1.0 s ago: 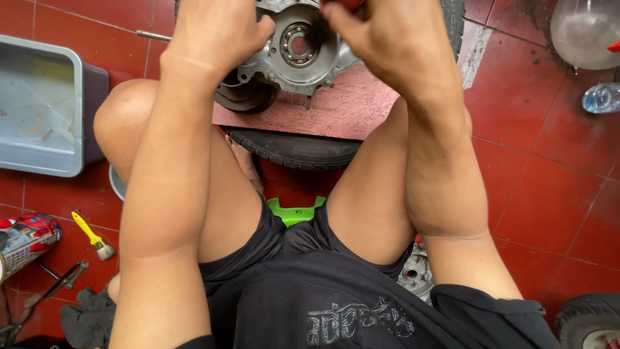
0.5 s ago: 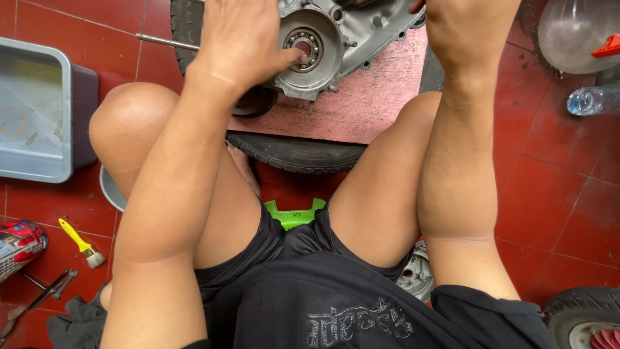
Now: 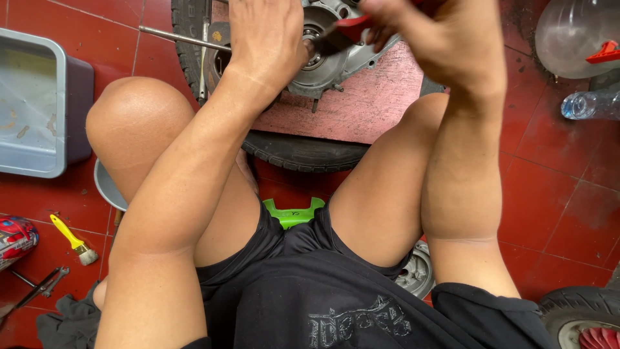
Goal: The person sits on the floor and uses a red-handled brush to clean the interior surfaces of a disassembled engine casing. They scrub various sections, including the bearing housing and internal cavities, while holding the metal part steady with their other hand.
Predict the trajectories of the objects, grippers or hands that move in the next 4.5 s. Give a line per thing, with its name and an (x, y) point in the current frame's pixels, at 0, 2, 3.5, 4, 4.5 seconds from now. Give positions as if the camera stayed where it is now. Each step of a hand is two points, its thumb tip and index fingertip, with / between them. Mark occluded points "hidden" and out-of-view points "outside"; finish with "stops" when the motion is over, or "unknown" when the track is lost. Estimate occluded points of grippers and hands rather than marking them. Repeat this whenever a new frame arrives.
red-handled brush: (356, 26) (366, 28) hidden (307, 18) (292, 32)
engine casing half with bearing and long studs: (325, 37) hidden hidden hidden outside

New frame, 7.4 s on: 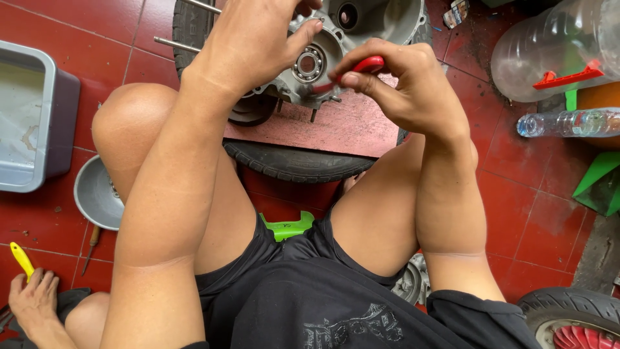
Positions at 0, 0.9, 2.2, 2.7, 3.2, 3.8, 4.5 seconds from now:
red-handled brush: (341, 77) (364, 80) (439, 62) hidden hidden outside (410, 5)
engine casing half with bearing and long studs: (325, 34) (330, 32) (323, 26) (322, 23) (322, 22) (322, 24) (317, 25)
left hand: (319, 26)/(313, 11) (326, 46)/(323, 26) (346, 106)/(342, 92) (344, 102)/(335, 93) (350, 99)/(334, 95) (351, 103)/(337, 93) (353, 109)/(350, 91)
right hand: (341, 72)/(339, 69) (365, 61)/(367, 65) (477, 23)/(463, 32) unknown

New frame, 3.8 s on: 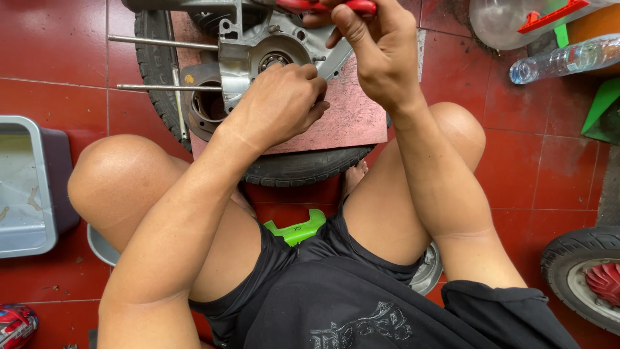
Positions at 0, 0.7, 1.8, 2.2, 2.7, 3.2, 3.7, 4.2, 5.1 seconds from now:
red-handled brush: (318, 6) (357, 4) outside outside outside outside outside outside outside
engine casing half with bearing and long studs: (279, 34) (274, 36) (257, 22) (259, 20) (259, 20) (262, 23) stops
left hand: (327, 104)/(311, 97) (331, 110)/(323, 93) (333, 116)/(325, 101) (336, 113)/(327, 97) (337, 110)/(327, 97) (339, 109)/(332, 93) (338, 112)/(330, 97) (338, 118)/(330, 98) (339, 117)/(332, 98)
right hand: (339, 8)/(328, 0) outside/(338, 7) outside outside outside outside outside outside outside

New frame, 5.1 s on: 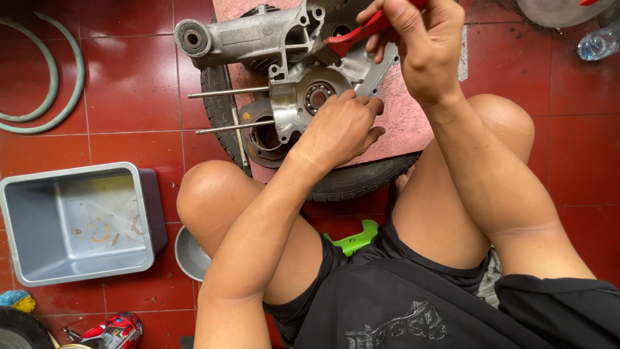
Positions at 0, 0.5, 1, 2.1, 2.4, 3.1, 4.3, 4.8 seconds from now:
red-handled brush: (364, 32) (385, 7) (389, 14) (387, 0) outside (382, 17) (382, 25) (360, 17)
left hand: (382, 132)/(372, 115) (380, 129)/(371, 113) (355, 139)/(354, 117) (310, 102)/(283, 10) (288, 105)/(281, 17) (291, 101)/(274, 10) stops
right hand: outside/(375, 13) (370, 10)/(368, 7) (398, 3)/(379, 9) outside outside (360, 23)/(363, 19) outside/(381, 14) (345, 28)/(341, 19)

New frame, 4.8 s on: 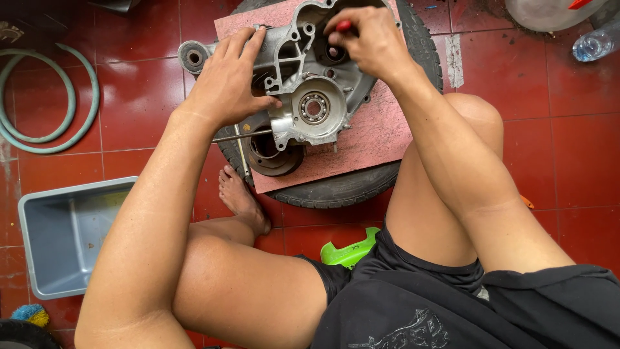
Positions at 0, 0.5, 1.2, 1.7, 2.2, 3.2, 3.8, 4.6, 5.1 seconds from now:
red-handled brush: (343, 28) (349, 19) (370, 17) (380, 35) (333, 104) outside (543, 317) (534, 317) outside
engine casing half with bearing and long studs: (305, 70) (306, 70) (303, 69) (305, 67) (306, 63) (336, 16) stops
engine casing half with round flywheel housing: (482, 291) (482, 291) (482, 291) (482, 291) (482, 291) (482, 291) (515, 274) (506, 269) (614, 245)
left hand: (280, 106)/(261, 27) (278, 106)/(260, 29) (211, 74)/(191, 36) (211, 73)/(194, 62) (216, 69)/(191, 61) (383, 116)/(387, 90) (588, 231)/(595, 222) (526, 208)/(524, 195) outside
right hand: (329, 39)/(325, 31) (337, 33)/(334, 26) (359, 27)/(357, 20) (367, 24)/(373, 29) (322, 110)/(321, 103) outside (525, 305)/(543, 310) (528, 310)/(529, 304) outside

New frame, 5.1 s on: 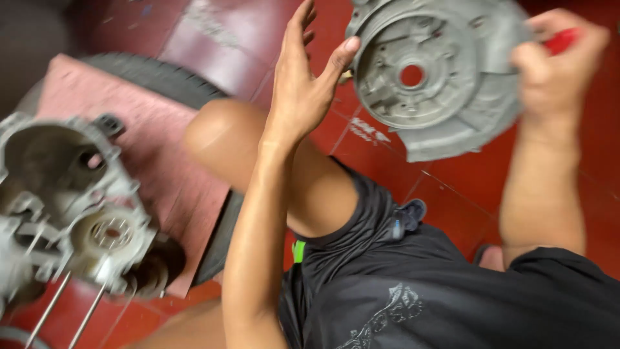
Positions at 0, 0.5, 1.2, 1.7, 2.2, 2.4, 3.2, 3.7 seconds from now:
red-handled brush: (560, 42) (381, 74) (57, 133) (46, 136) (66, 83) (44, 102) (37, 292) (20, 284)
engine casing half with round flywheel housing: (431, 68) (137, 148) (129, 188) (127, 188) (127, 186) (125, 187) (130, 178) (126, 179)
left hand: (351, 43)/(308, 1) outside outside/(20, 314) (13, 309)/(30, 311) (20, 313)/(45, 313) (12, 317)/(44, 313) (10, 332)/(51, 310) (4, 339)/(43, 312)
right hand: (523, 54)/(544, 23) (147, 60)/(122, 53) (54, 170)/(40, 169) (36, 175)/(30, 170) (66, 26)/(102, 44) (31, 53)/(36, 70) (32, 301)/(41, 295) (15, 293)/(17, 288)

